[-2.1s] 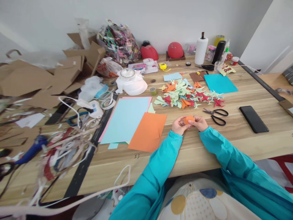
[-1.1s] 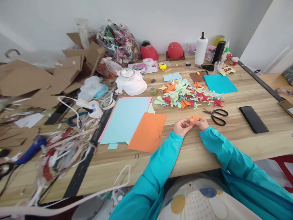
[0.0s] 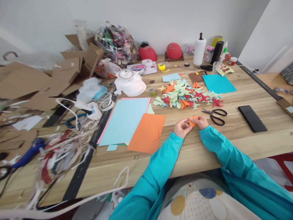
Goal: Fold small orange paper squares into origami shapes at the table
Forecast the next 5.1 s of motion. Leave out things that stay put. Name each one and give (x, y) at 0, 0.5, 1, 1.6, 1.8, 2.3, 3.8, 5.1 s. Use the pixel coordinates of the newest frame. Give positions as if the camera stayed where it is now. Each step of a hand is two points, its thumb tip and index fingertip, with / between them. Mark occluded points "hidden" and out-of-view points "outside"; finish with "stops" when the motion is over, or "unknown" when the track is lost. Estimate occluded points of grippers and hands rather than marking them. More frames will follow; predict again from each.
small orange origami paper: (193, 121) (191, 120) (188, 116) (190, 119) (187, 120) (185, 119) (186, 118) (187, 121)
left hand: (193, 128)/(190, 119) (192, 125)/(188, 119) (188, 121)/(186, 119) (187, 121)/(189, 121) (185, 119)/(184, 119) (186, 123)/(185, 114) (188, 122)/(185, 117) (186, 121)/(187, 118)
right hand: (190, 120)/(192, 121) (192, 116)/(191, 119) (195, 112)/(193, 115) (190, 118)/(192, 113) (188, 118)/(189, 113) (189, 117)/(189, 117) stops

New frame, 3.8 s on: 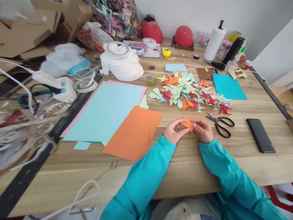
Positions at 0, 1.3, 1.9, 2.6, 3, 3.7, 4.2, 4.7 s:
small orange origami paper: (188, 124) (189, 128) (188, 128) (188, 131) (187, 131) (187, 130) (189, 131) (190, 129)
left hand: (191, 130)/(187, 122) (188, 127)/(189, 124) (185, 129)/(188, 123) (187, 130)/(188, 125) (189, 128)/(188, 126) (185, 126)/(185, 124) (188, 128)/(189, 127) (182, 120)/(188, 124)
right hand: (193, 125)/(192, 122) (194, 127)/(192, 123) (190, 129)/(192, 124) (188, 130)/(189, 126) (188, 129)/(189, 127) (193, 127)/(190, 125) (190, 129)/(190, 127) (190, 127)/(190, 125)

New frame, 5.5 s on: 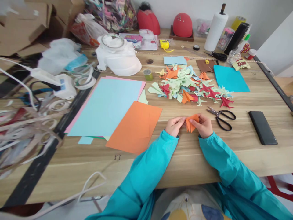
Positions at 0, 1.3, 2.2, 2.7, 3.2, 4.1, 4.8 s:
left hand: (187, 118)/(189, 118) (189, 121)/(190, 120) (189, 122)/(188, 123) (190, 123)/(190, 121) (190, 123)/(190, 122) (191, 124)/(190, 126) (192, 125)/(193, 124)
right hand: (189, 120)/(191, 118) (191, 121)/(192, 118) (189, 122)/(192, 118) (190, 122)/(191, 118) (188, 124)/(188, 120) (187, 127)/(185, 124) (187, 127)/(187, 124)

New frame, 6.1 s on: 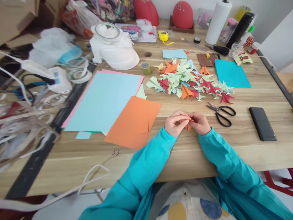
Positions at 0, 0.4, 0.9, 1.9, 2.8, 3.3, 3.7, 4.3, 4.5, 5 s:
small orange origami paper: (189, 124) (189, 124) (190, 120) (187, 116) (187, 118) (188, 119) (189, 122) stops
left hand: (189, 121)/(192, 120) (190, 121)/(191, 123) (188, 116)/(189, 114) (185, 115)/(183, 112) (187, 116)/(185, 113) (187, 117)/(187, 112) (187, 119)/(189, 118) (186, 115)/(186, 114) (186, 117)/(187, 115) (184, 114)/(185, 115)
right hand: (186, 122)/(185, 119) (185, 123)/(184, 120) (188, 120)/(188, 116) (197, 111)/(189, 112) (187, 118)/(189, 118) (189, 118)/(189, 118) (188, 120)/(187, 118) (190, 121)/(187, 116) stops

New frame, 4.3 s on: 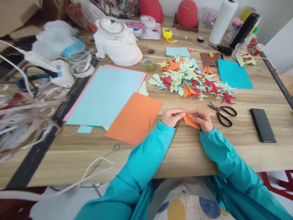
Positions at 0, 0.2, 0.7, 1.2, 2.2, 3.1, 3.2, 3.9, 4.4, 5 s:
small orange origami paper: (190, 120) (191, 121) (190, 120) (189, 120) (186, 120) (186, 120) (187, 121) (185, 120) (184, 114) (184, 113)
left hand: (188, 114)/(187, 113) (188, 115)/(189, 113) (186, 112)/(187, 113) (191, 117)/(188, 114) (182, 107)/(185, 114) (184, 109)/(186, 114) (187, 112)/(187, 114) (188, 113)/(186, 115) (188, 113)/(185, 111) (178, 105)/(184, 109)
right hand: (191, 119)/(189, 115) (191, 120)/(189, 116) (191, 120)/(189, 116) (189, 119)/(188, 115) (187, 118)/(187, 116) (187, 119)/(187, 116) (188, 118)/(187, 116) (188, 118)/(188, 113) (186, 122)/(187, 108) (186, 122)/(187, 107)

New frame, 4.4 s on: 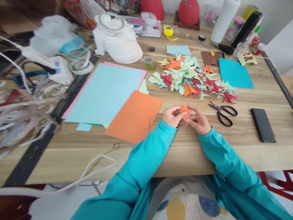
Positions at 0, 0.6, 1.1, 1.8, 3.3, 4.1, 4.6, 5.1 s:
small orange origami paper: (185, 112) (185, 112) (187, 114) (188, 115) (191, 118) (191, 117) (190, 119) (190, 119)
left hand: (188, 112)/(186, 110) (179, 103)/(185, 108) (190, 113)/(187, 111) (190, 115)/(188, 113) (192, 117)/(189, 118) (192, 116)/(191, 116) (192, 117)/(191, 118) (193, 117)/(188, 118)
right hand: (187, 121)/(187, 107) (186, 121)/(187, 106) (184, 127)/(187, 109) (192, 114)/(193, 113) (191, 117)/(192, 118) (194, 113)/(191, 117) (191, 116)/(192, 119) (192, 113)/(195, 119)

